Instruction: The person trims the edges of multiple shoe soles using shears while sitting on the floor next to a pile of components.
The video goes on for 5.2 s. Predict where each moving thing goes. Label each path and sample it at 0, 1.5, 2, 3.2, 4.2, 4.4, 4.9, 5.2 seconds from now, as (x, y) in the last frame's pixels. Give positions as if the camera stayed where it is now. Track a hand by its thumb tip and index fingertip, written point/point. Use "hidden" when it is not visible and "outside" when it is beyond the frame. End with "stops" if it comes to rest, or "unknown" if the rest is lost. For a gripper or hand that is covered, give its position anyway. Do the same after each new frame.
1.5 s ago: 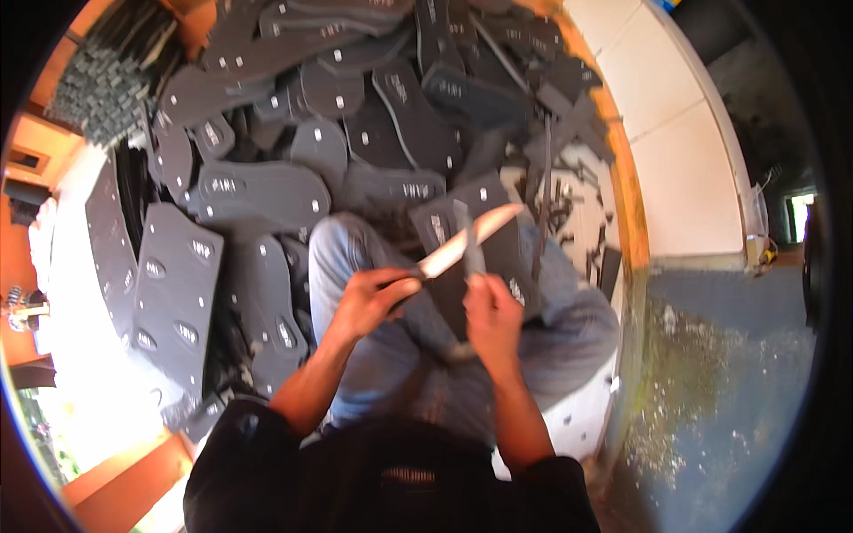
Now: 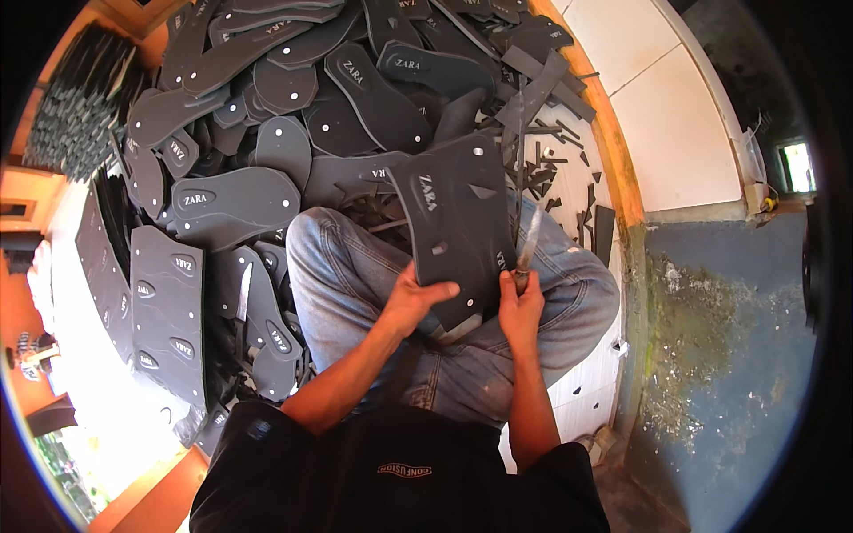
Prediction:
trimming knife with dark handle: (528, 251) (509, 330) (488, 353) (477, 341) hidden hidden hidden hidden
black two-sole rubber sheet: (456, 227) (427, 266) (428, 260) (424, 259) (417, 256) stops
left hand: (454, 284)/(450, 260) (407, 295)/(409, 284) (406, 287)/(411, 279) (404, 296)/(408, 286) (402, 298)/(406, 287) (402, 298)/(406, 288) (402, 296)/(408, 285) (407, 292)/(413, 283)
right hand: (506, 274)/(511, 280) (486, 361)/(494, 355) (487, 378)/(487, 370) (477, 355)/(477, 358) (454, 321)/(455, 302) (447, 314)/(447, 293) (430, 291)/(433, 269) (417, 273)/(423, 254)

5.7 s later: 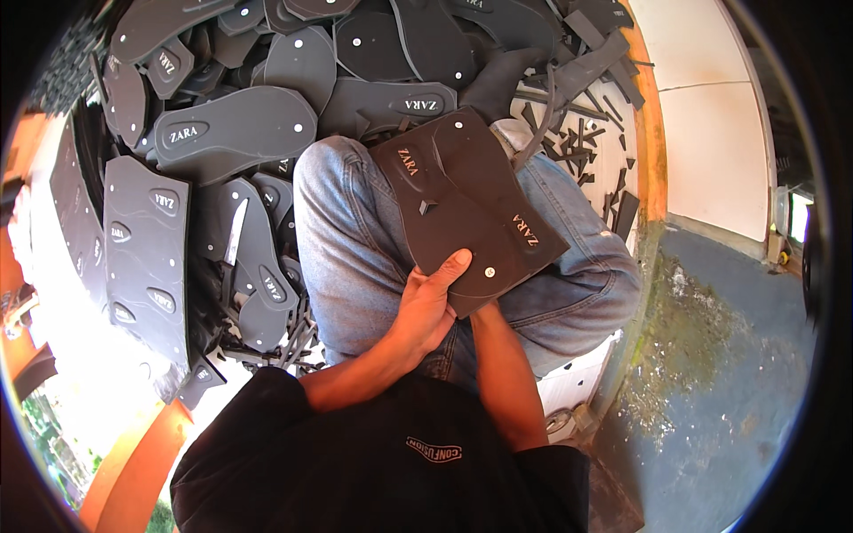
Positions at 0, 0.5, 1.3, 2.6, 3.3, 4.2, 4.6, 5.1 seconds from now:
trimming knife with dark handle: hidden hidden (423, 122) (514, 314) (626, 198) (527, 298) (528, 247) (496, 315)
black ZARA shoe sole: hidden hidden (354, 294) (465, 345) (521, 234) (495, 244) (455, 251) (438, 339)
left hand: (464, 251)/(469, 243) (464, 252)/(467, 241) (327, 347)/(344, 315) (461, 253)/(455, 255) (451, 210)/(468, 209) (486, 267)/(484, 251) (453, 282)/(453, 267) (430, 225)/(426, 245)
right hand: (439, 223)/(448, 208) (439, 212)/(448, 199) (402, 160)/(397, 175) (502, 313)/(515, 323) (574, 200)/(561, 224) (526, 309)/(532, 327) (496, 282)/(494, 288) (485, 316)/(499, 335)

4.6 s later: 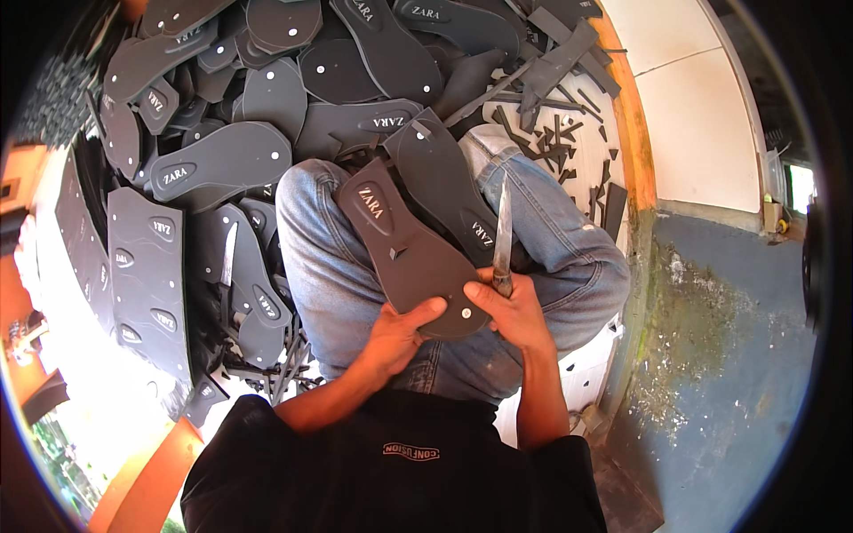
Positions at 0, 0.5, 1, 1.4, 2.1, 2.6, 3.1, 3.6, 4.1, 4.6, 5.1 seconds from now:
trimming knife with dark handle: (503, 247) (480, 319) (474, 285) (573, 256) (524, 314) (521, 272) (516, 272) (583, 242) (543, 228) (494, 313) (482, 262)
black ZARA shoe sole: (411, 253) (399, 340) (413, 351) (444, 117) (455, 245) (376, 65) (172, 3) stops
black ZARA shoe sole: (446, 184) (446, 184) (446, 184) (446, 184) (446, 184) (446, 184) (449, 185) (447, 182) (445, 311) (419, 345) (419, 348)
left hand: (429, 288)/(430, 274) (397, 233)/(398, 254) (439, 261)/(434, 270) (384, 207)/(385, 185) (475, 291)/(477, 282) (416, 178)/(406, 167) (416, 144)/(398, 125) (338, 190)/(329, 173) (314, 228)/(369, 243) (428, 242)/(423, 251) (428, 246)/(419, 252)
right hand: (472, 284)/(473, 291) (468, 320)/(486, 339) (463, 287)/(475, 293) (534, 271)/(537, 298) (517, 325)/(523, 336) (506, 282)/(512, 295) (502, 278)/(509, 293) (545, 240)/(522, 240) (479, 260)/(490, 266) (477, 311)/(495, 328) (468, 256)/(481, 266)

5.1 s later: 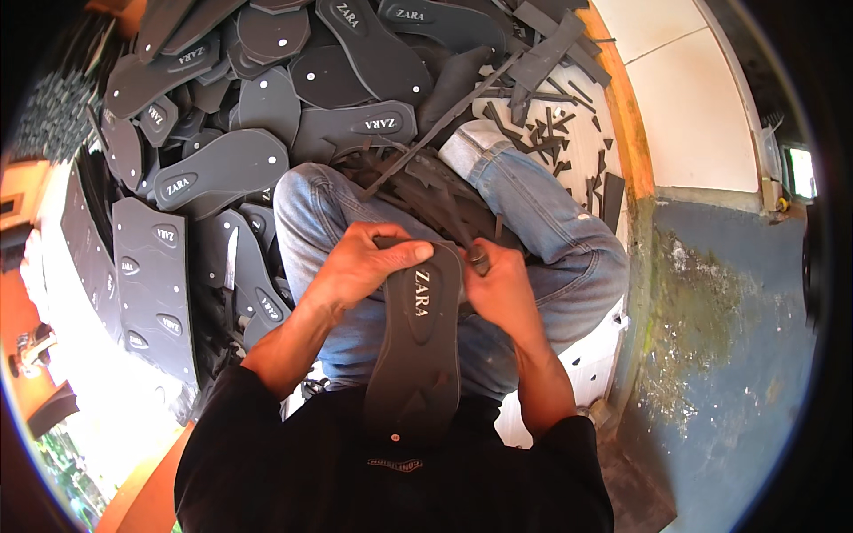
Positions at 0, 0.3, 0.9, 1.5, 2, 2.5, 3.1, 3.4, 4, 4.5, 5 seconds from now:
trimming knife with dark handle: (476, 256) (562, 245) (506, 296) (486, 246) (476, 306) (474, 281) (582, 204) (550, 245) (511, 284) (509, 234) (521, 234)
black ZARA shoe sole: (417, 344) (379, 115) (418, 219) (388, 242) (384, 332) (407, 340) (415, 183) (418, 204) (424, 229) (423, 234) outside
left hand: (419, 241)/(412, 248) (361, 206)/(355, 182) (469, 269)/(468, 258) (434, 312)/(435, 299) (392, 235)/(389, 246) (430, 265)/(426, 266) (447, 239)/(455, 233) (463, 226)/(469, 227) (467, 254)/(467, 252) (467, 273)/(469, 270) (261, 47)/(256, 41)
right hand: (462, 250)/(476, 260) (523, 261)/(527, 288) (500, 310)/(509, 327) (462, 289)/(463, 300) (461, 306)/(480, 322) (460, 281)/(475, 289) (516, 218)/(513, 241) (510, 254)/(509, 280) (509, 299)/(517, 316) (497, 250)/(503, 261) (501, 252)/(505, 271)

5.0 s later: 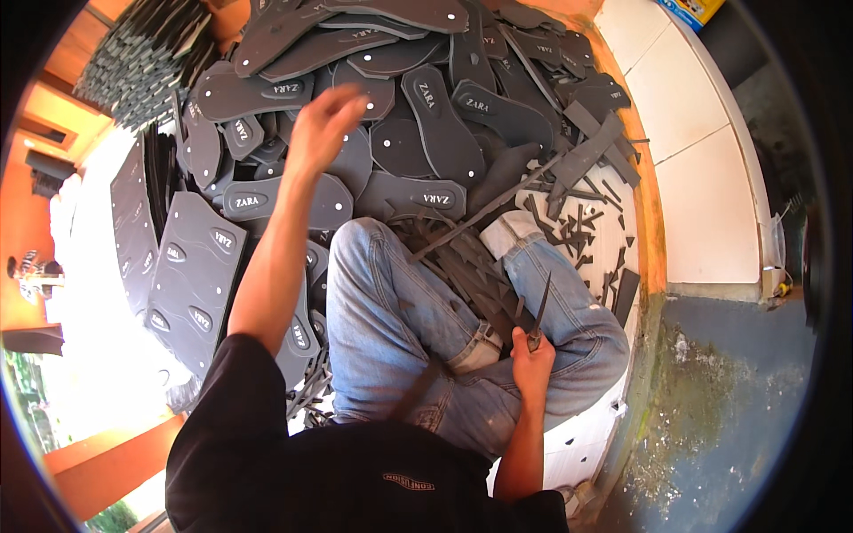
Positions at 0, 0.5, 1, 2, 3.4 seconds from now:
trimming knife with dark handle: (540, 316) (519, 323) (516, 323) (547, 309) (564, 316)
large black four-sole rubber sheet: (191, 280) (196, 273) (140, 258) (422, 269) (426, 264)
left hand: (356, 107)/(349, 99) (229, 303)/(199, 275) (161, 290)/(148, 273) (289, 282)/(295, 270) (389, 309)/(409, 297)
right hand: (519, 329)/(520, 346) (500, 327)/(510, 341) (499, 327)/(509, 339) (513, 325)/(511, 318) (514, 322)/(511, 325)

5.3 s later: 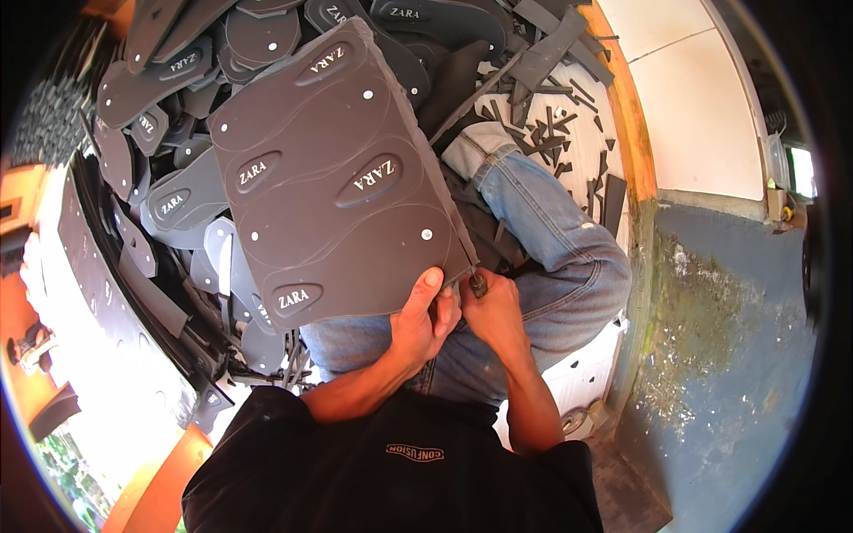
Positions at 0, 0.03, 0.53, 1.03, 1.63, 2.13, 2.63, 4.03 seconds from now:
trimming knife with dark handle: (477, 281) (475, 279) hidden hidden hidden hidden hidden (516, 74)
large black four-sole rubber sheet: (336, 187) (335, 186) (333, 185) (329, 184) (334, 197) (330, 208) (357, 216) (368, 229)
left hand: (429, 269)/(444, 292) (428, 269)/(444, 292) (426, 268)/(443, 294) (430, 276)/(443, 299) (458, 367)/(453, 385) (453, 286)/(435, 264) (515, 293)/(489, 293) (482, 383)/(466, 369)
right hand: (466, 279)/(472, 288) (464, 276)/(469, 285) (433, 237)/(444, 242) (412, 194)/(424, 189) (418, 148)/(419, 158) (424, 176)/(432, 179) (456, 194)/(458, 204) (474, 127)/(486, 132)

